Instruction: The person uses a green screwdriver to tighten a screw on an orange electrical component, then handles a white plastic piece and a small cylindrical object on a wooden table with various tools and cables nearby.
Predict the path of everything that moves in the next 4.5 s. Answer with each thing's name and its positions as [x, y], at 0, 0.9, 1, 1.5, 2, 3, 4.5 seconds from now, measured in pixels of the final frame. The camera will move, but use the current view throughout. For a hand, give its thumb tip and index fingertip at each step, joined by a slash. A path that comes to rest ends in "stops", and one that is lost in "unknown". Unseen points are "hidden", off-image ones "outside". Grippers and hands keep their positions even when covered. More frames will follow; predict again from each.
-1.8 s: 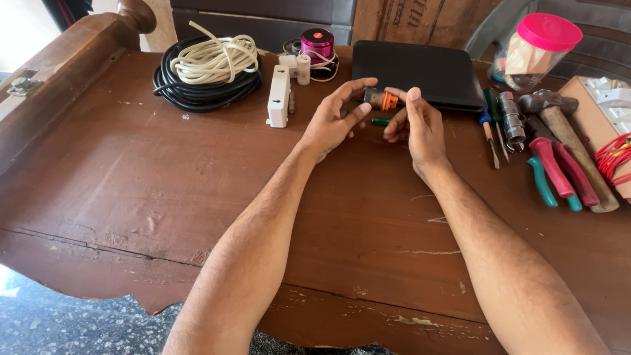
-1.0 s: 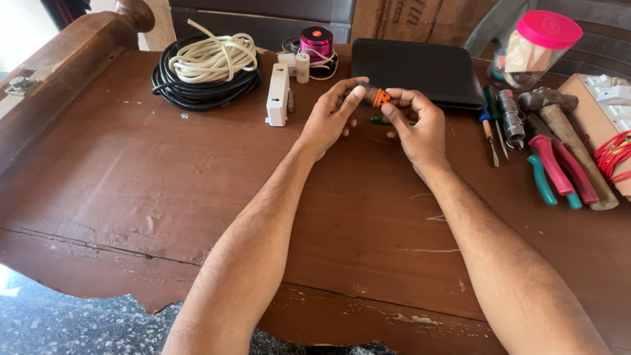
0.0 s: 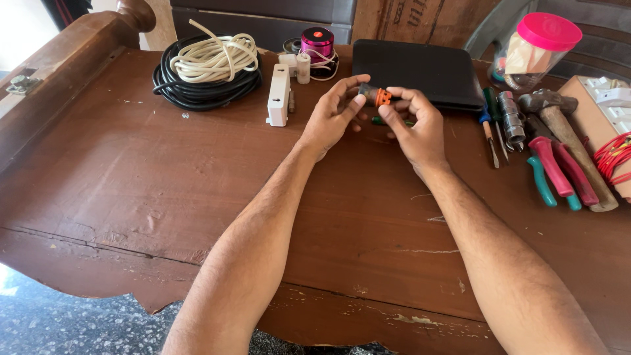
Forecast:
right hand: [382, 108]/[387, 93] [387, 104]/[392, 92] [384, 108]/[388, 93] [391, 100]/[388, 114] [385, 105]/[389, 95] stops

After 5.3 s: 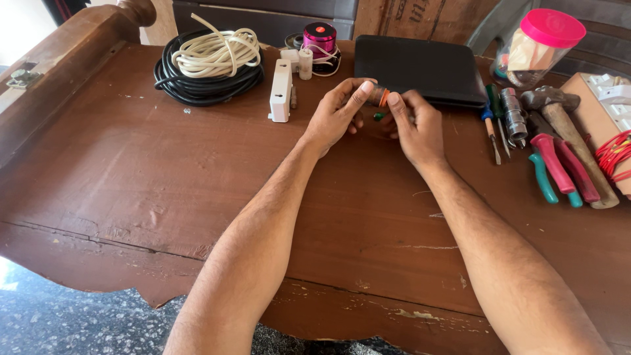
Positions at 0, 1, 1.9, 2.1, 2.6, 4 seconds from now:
orange and grey bulb holder: [379, 96] [365, 107] [373, 105] [374, 104] [374, 105] [383, 109]
left hand: [369, 85]/[375, 86] [366, 82]/[365, 106] [375, 89]/[377, 101] [376, 89]/[379, 99] [377, 91]/[378, 95] [377, 123]/[373, 103]
right hand: [392, 98]/[388, 110] [376, 111]/[385, 123] [383, 106]/[384, 121] [384, 106]/[385, 123] [386, 105]/[384, 124] [378, 107]/[387, 99]

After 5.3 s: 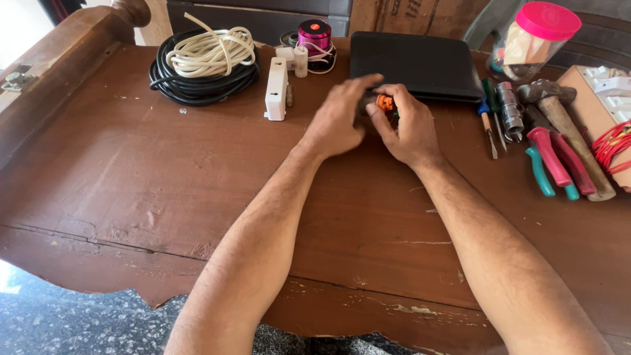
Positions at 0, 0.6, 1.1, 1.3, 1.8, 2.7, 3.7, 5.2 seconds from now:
orange and grey bulb holder: [379, 103] [380, 103] [433, 76] [410, 81] [377, 89] [374, 98] [377, 100] [362, 99]
small green screwdriver: [394, 115] [394, 115] [394, 115] [394, 115] [394, 115] [394, 115] hidden [403, 78]
left hand: [356, 128]/[377, 75] [372, 127]/[377, 74] [343, 103]/[330, 39] [362, 108]/[358, 49] [373, 88]/[369, 82] [364, 83]/[366, 98] [371, 115]/[372, 93] [375, 114]/[370, 86]
right hand: [370, 106]/[379, 91] [379, 101]/[380, 96] [454, 74]/[439, 65] [426, 81]/[416, 72] [385, 94]/[385, 87] [378, 101]/[384, 98] [371, 105]/[382, 85] [399, 76]/[402, 65]

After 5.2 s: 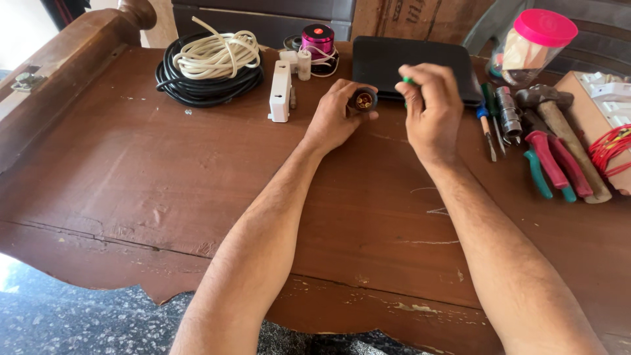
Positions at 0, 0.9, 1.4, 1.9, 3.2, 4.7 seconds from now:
orange and grey bulb holder: [363, 101] [368, 116] stops
small green screwdriver: [407, 81] [382, 100] [381, 98] [380, 98] [379, 97] [370, 95]
left hand: [376, 116]/[371, 89] [376, 135]/[376, 104] [378, 135]/[376, 101] [378, 134]/[375, 102] [378, 133]/[376, 102] [380, 132]/[373, 109]
right hand: [400, 79]/[403, 69] [389, 82]/[394, 79] [386, 83]/[394, 81] [379, 86]/[390, 79] [381, 87]/[390, 81] [367, 90]/[369, 82]

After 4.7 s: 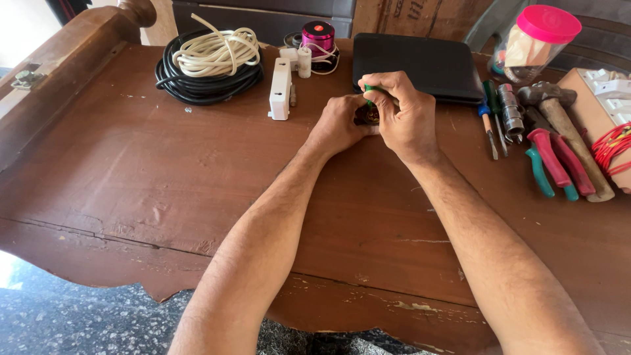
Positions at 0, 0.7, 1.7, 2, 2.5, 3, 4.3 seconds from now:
small green screwdriver: [370, 95] [391, 89] [393, 92] [392, 92] [391, 93] [389, 89] [392, 87]
left hand: [381, 131]/[373, 108] [382, 129]/[377, 96] [381, 133]/[373, 108] stops
right hand: [367, 89]/[369, 81] [396, 86]/[405, 71] [394, 91]/[403, 77] [392, 92]/[403, 78] [391, 91]/[400, 78] [387, 85]/[402, 75] [390, 85]/[401, 73]

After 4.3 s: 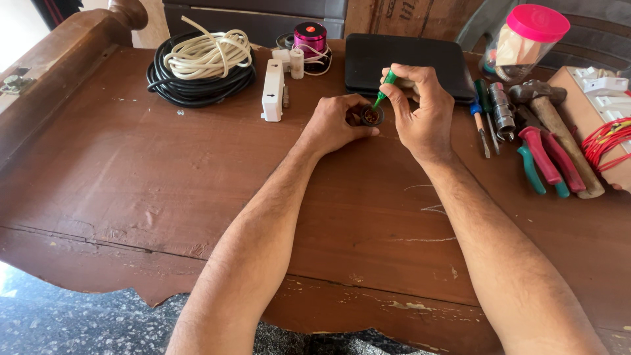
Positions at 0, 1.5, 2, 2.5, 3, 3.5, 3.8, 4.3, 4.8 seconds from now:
right hand: [383, 84]/[394, 73] [379, 74]/[385, 66] [372, 83]/[380, 75] [389, 76]/[397, 67] [373, 83]/[383, 69] [374, 81]/[383, 70] [374, 80]/[382, 69] [370, 82]/[375, 69] [378, 78]/[386, 68]

